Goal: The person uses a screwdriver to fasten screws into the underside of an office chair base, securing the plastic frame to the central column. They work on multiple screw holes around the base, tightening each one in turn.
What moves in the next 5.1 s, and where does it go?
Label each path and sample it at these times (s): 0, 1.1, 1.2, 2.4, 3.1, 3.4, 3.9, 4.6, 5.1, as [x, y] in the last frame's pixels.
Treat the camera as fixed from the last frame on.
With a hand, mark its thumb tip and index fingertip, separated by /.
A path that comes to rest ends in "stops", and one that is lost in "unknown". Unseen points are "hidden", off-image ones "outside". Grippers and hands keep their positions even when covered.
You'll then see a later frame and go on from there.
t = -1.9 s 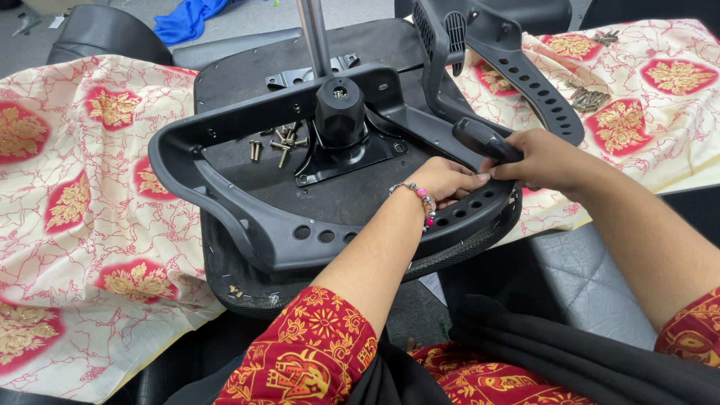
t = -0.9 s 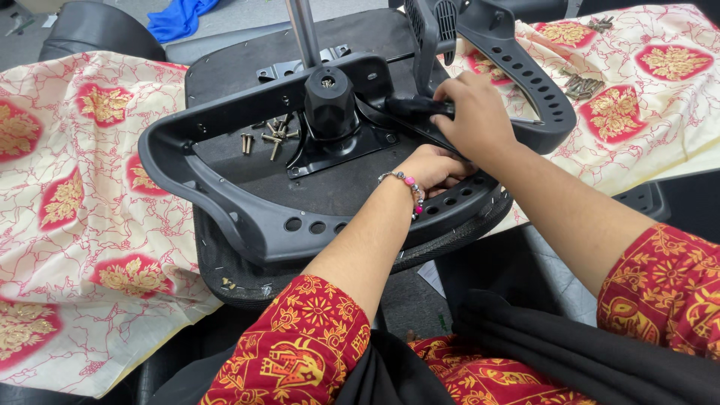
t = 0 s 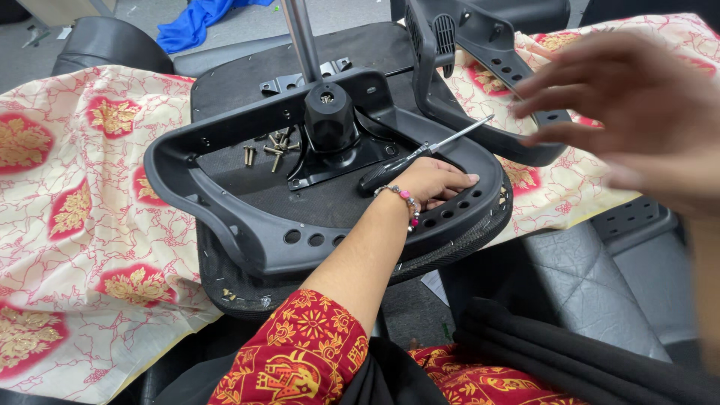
black-handled screwdriver: [419, 154] [419, 154] [419, 154] [423, 153] [429, 114] [511, 84] [549, 98] [564, 101] [567, 111]
right hand: [601, 183]/[577, 78] [457, 150]/[452, 106] [470, 142]/[470, 91] [451, 155]/[434, 139] [461, 129]/[459, 118] [493, 107]/[502, 96] [501, 123]/[512, 114] [509, 135]/[534, 119] [512, 143]/[540, 122]

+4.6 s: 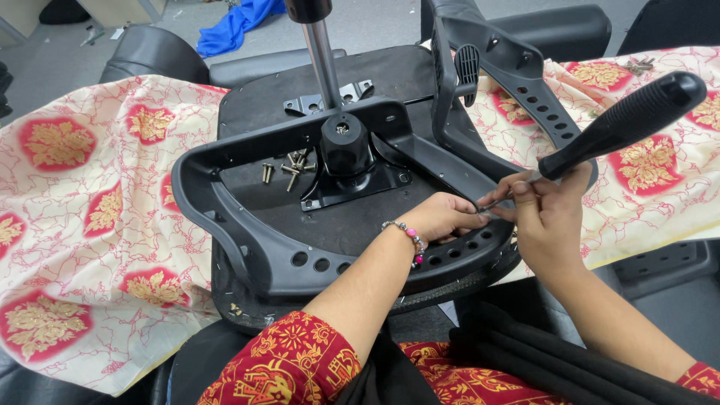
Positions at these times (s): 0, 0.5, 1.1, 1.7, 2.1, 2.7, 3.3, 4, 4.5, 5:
black-handled screwdriver: [574, 153] [576, 165] [576, 160] [582, 171] [587, 175] [589, 178] [623, 160] [489, 165] [432, 181] [419, 188]
right hand: [517, 180]/[544, 166] [519, 189]/[550, 171] [521, 187]/[544, 162] [525, 192]/[551, 167] [525, 194]/[550, 171] [531, 193]/[551, 179] [559, 170]/[586, 154] [521, 191]/[524, 166] [474, 185]/[466, 176] [478, 213]/[472, 205]

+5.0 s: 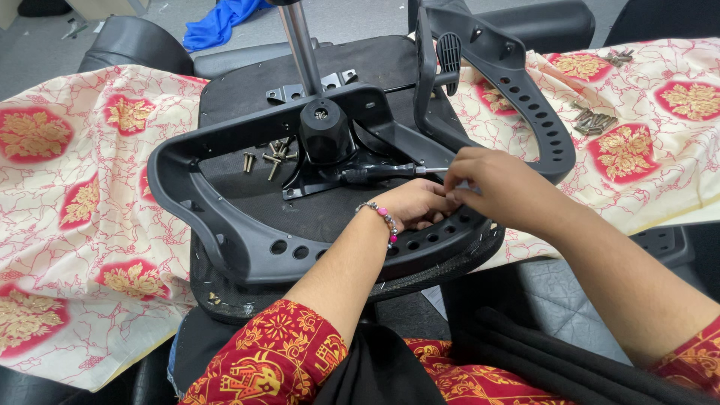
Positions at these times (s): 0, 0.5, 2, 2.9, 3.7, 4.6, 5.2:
black-handled screwdriver: [401, 172] [401, 172] [401, 172] [401, 172] [400, 172] [441, 100] [538, 115]
right hand: [458, 197]/[453, 189] [461, 206]/[463, 198] [464, 206]/[453, 199] [466, 199]/[464, 194] [465, 172]/[456, 156] [468, 171]/[455, 171] [470, 183]/[472, 174]

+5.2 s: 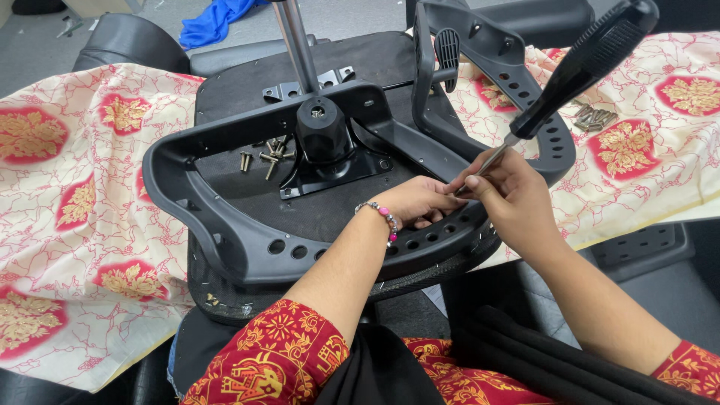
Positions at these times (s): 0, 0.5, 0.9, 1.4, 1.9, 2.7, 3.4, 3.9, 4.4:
black-handled screwdriver: [540, 110] [542, 135] [556, 167] [552, 148] [534, 127] [475, 134] [483, 138] [509, 169] [424, 217]
right hand: [471, 180]/[473, 170] [473, 196]/[480, 188] [473, 194]/[478, 190] [475, 187]/[482, 186] [471, 185]/[477, 185] [460, 190]/[465, 184] [459, 194]/[463, 188] [464, 184]/[472, 184] [476, 185]/[474, 181]

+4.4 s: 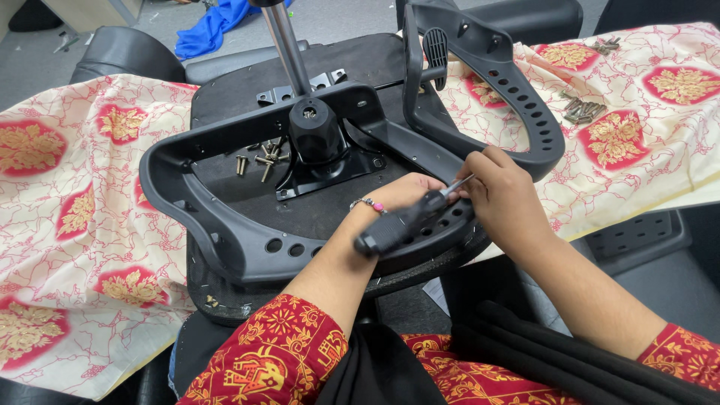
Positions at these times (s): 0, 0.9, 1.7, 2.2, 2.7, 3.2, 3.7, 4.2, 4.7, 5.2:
black-handled screwdriver: [419, 213] [520, 99] [516, 110] [525, 110] [501, 114] [475, 110] [474, 114] [488, 139] [511, 117] [510, 116]
right hand: [469, 179]/[467, 176] [472, 165]/[470, 155] [472, 173]/[481, 159] [469, 167]/[480, 158] [465, 171]/[469, 164] [454, 173]/[462, 163] [448, 173]/[462, 165] [448, 181]/[460, 173] [467, 173]/[475, 167] [466, 172]/[473, 163]

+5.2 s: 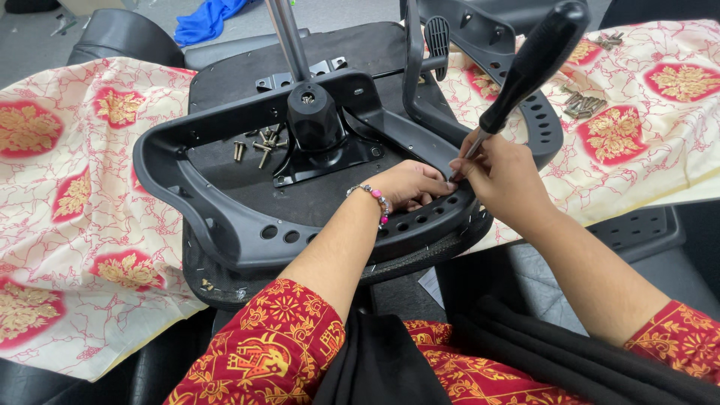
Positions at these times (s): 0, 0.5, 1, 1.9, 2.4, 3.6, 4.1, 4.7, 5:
black-handled screwdriver: [504, 106] [468, 109] [450, 112] [451, 110] [451, 114] [470, 113] [454, 120] [473, 113] [483, 114]
right hand: [460, 162]/[467, 154] [451, 169]/[453, 159] [440, 169]/[457, 159] [445, 158]/[451, 162] [448, 165]/[459, 161] [455, 168]/[457, 164] [440, 170]/[453, 157] [460, 165]/[457, 163] [462, 165]/[460, 162]

